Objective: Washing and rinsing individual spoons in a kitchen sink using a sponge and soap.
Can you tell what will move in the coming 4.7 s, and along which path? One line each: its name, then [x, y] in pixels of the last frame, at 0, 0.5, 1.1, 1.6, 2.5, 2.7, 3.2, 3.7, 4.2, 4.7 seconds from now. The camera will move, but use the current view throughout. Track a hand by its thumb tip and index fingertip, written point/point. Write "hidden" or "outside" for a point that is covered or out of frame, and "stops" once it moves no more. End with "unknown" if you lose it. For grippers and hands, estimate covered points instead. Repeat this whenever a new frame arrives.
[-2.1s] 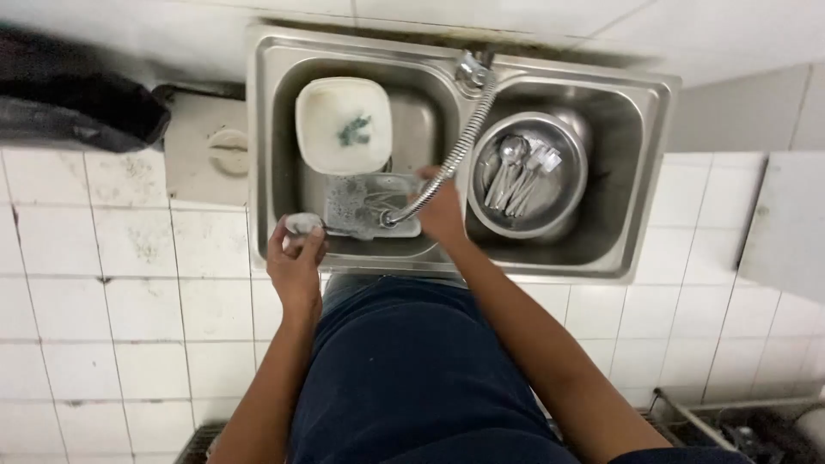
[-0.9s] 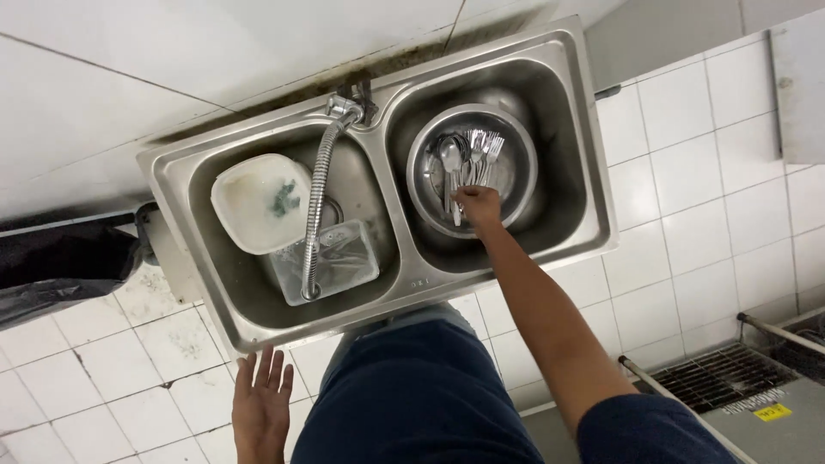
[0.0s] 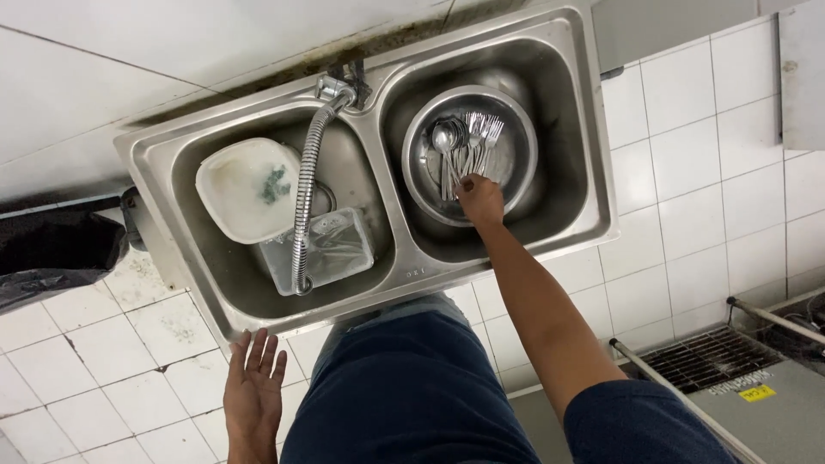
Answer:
metal spoon: hidden hidden hidden hidden hidden hidden [271, 260] [277, 288] [257, 324] [237, 337]
left hand: [232, 346]/[249, 331] [238, 343]/[249, 329] [228, 337]/[236, 323] [201, 372]/[208, 358] [182, 376]/[192, 362] [187, 369]/[196, 356] [243, 294]/[231, 274] [271, 308]/[275, 301] [250, 337]/[266, 336] [233, 349]/[250, 350]
right hand: [459, 188]/[461, 187] [436, 183]/[440, 176] [324, 275]/[315, 259] [312, 253]/[323, 245] [294, 247]/[303, 248] [277, 257]/[283, 250] [276, 251]/[280, 248] [280, 264]/[292, 263] [245, 218]/[223, 202] [257, 212]/[243, 203]

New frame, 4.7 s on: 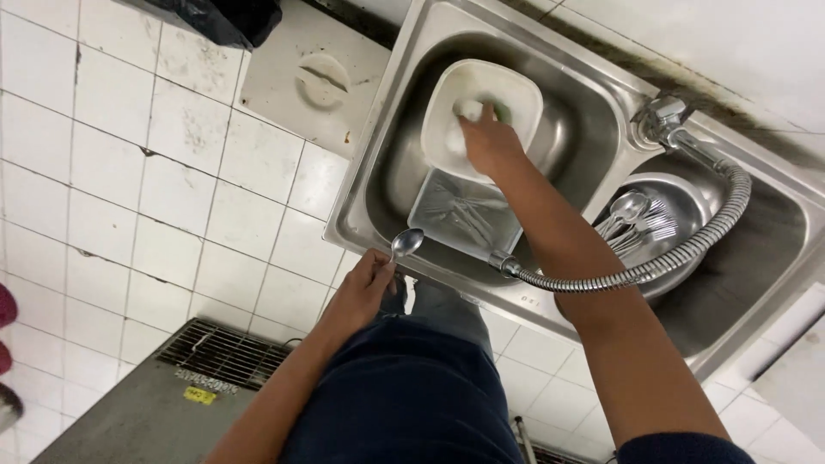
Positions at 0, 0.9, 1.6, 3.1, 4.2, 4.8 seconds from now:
metal spoon: [396, 254] [398, 263] [400, 261] [463, 276] [472, 294] [467, 298]
yellow and green sponge: [485, 116] [476, 132] [492, 162] [490, 250] [501, 268] [480, 253]
left hand: [389, 264]/[395, 273] [394, 273]/[393, 283] [395, 271]/[405, 269] [458, 281]/[457, 265] [471, 293]/[479, 291] [464, 302]/[469, 298]
right hand: [471, 147]/[461, 127] [461, 146]/[469, 133] [477, 175]/[519, 141] [497, 256]/[517, 244] [496, 270]/[529, 247] [489, 266]/[485, 253]

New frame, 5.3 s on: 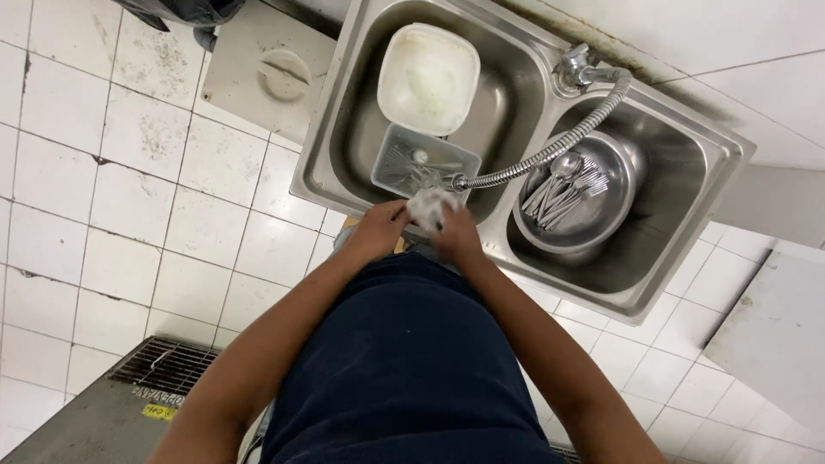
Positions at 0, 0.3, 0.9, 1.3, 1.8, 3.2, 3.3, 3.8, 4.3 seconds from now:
metal spoon: [414, 211] [415, 207] [419, 205] [421, 207] [415, 205] [412, 203] [410, 203] [416, 157] [450, 168]
yellow and green sponge: [432, 208] [434, 197] [443, 199] [441, 197] [436, 198] [426, 200] [429, 189] [533, 232] [500, 141]
left hand: [410, 206]/[416, 202] [411, 205]/[416, 202] [412, 204]/[422, 210] [418, 207]/[425, 202] [415, 202]/[422, 197] [414, 204]/[422, 199] [407, 201]/[416, 200] [411, 174]/[420, 166] [445, 178]/[455, 178]
right hand: [417, 230]/[437, 198] [437, 206]/[453, 190] [443, 210]/[464, 186] [440, 201]/[460, 177] [444, 207]/[456, 187] [418, 208]/[428, 185] [439, 194]/[448, 173] [531, 216]/[530, 189] [481, 149]/[482, 151]

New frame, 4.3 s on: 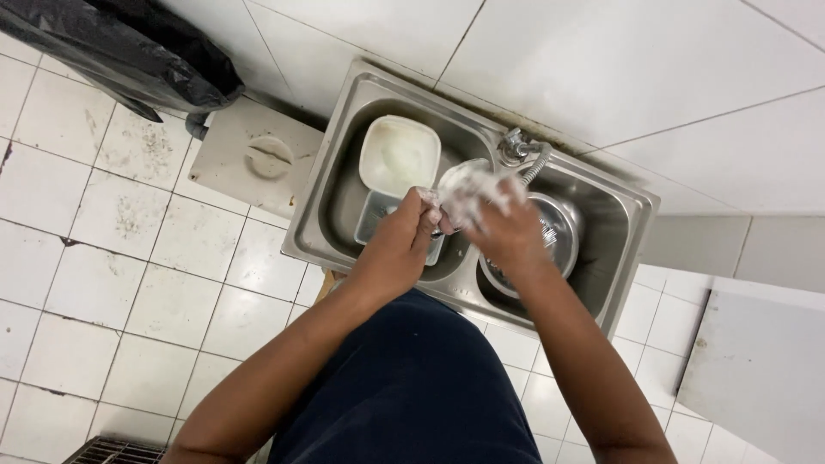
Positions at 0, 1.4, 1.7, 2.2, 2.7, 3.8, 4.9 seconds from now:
metal spoon: [437, 206] [430, 203] [432, 197] [438, 219] [445, 219] [438, 227] [430, 222]
yellow and green sponge: [469, 192] [452, 189] [451, 191] [462, 204] [467, 197] [466, 203] [457, 203]
left hand: [435, 212]/[440, 215] [425, 213]/[430, 227] [426, 210]/[433, 220] [436, 223]/[442, 228] [433, 221]/[444, 225] [421, 237]/[436, 238] [413, 233]/[423, 224]
right hand: [456, 199]/[456, 200] [477, 190]/[452, 179] [450, 211]/[479, 151] [450, 213]/[478, 169] [464, 194]/[480, 166] [453, 208]/[493, 174] [437, 210]/[468, 173]

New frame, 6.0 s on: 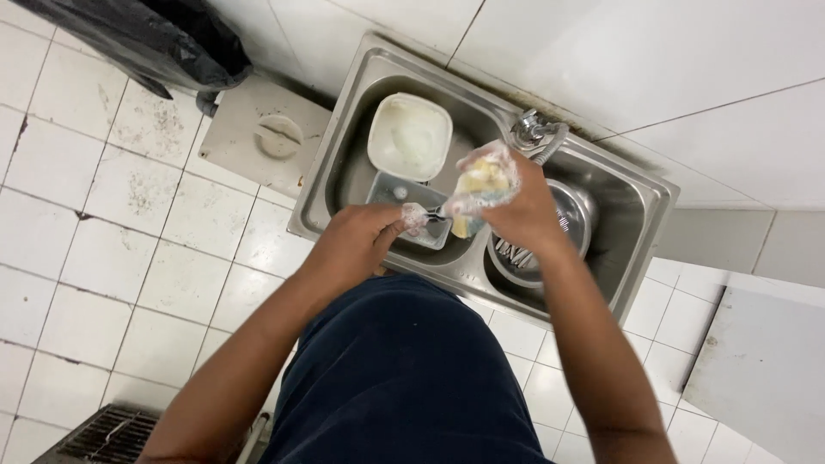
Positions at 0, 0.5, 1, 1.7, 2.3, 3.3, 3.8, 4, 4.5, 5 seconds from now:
metal spoon: [436, 211] [427, 211] [416, 237] [461, 179] [467, 176] [452, 201] [472, 166] [482, 164] [483, 148] [487, 145]
yellow and green sponge: [480, 188] [462, 188] [441, 235] [485, 173] [492, 168] [483, 186] [490, 160] [506, 145] [479, 157] [473, 171]
left hand: [405, 219]/[418, 209] [388, 216]/[401, 225] [399, 239]/[394, 256] [446, 206]/[459, 194] [448, 207]/[465, 196] [423, 209]/[432, 217] [445, 200]/[462, 200] [459, 206]/[469, 211] [445, 212]/[458, 208] [458, 218]/[467, 221]
right hand: [450, 215]/[464, 170] [470, 206]/[486, 177] [448, 255]/[455, 229] [476, 178]/[496, 163] [473, 178]/[496, 157] [495, 191]/[474, 166] [471, 185]/[464, 173] [489, 196]/[479, 188] [469, 162]/[502, 122] [472, 172]/[464, 176]

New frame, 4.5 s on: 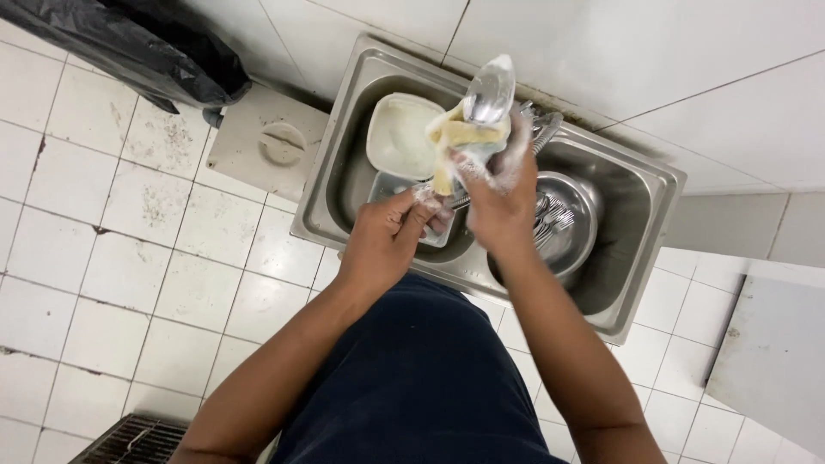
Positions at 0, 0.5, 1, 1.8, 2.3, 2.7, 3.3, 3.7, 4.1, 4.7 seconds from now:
metal spoon: [468, 135] [471, 132] [427, 141] [399, 137] [411, 129] [391, 99] [396, 103] [386, 109] [377, 111] [349, 110]
yellow and green sponge: [464, 144] [459, 158] [442, 183] [431, 190] [432, 168] [432, 177] [429, 184] [415, 166] [411, 178] [437, 185]
left hand: [433, 201]/[447, 196] [446, 205]/[455, 209] [421, 129]/[429, 136] [407, 122]/[398, 121] [420, 119]/[409, 125] [404, 107]/[399, 107] [393, 93]/[388, 113] [391, 106]/[384, 124] [379, 109]/[378, 124] [351, 107]/[356, 117]
right hand: [454, 150]/[486, 108] [458, 159]/[451, 164] [438, 173]/[436, 195] [434, 190]/[431, 198] [444, 180]/[441, 193] [445, 175]/[435, 180] [434, 188]/[421, 181] [413, 166]/[405, 165] [411, 171]/[405, 176] [433, 185]/[433, 187]

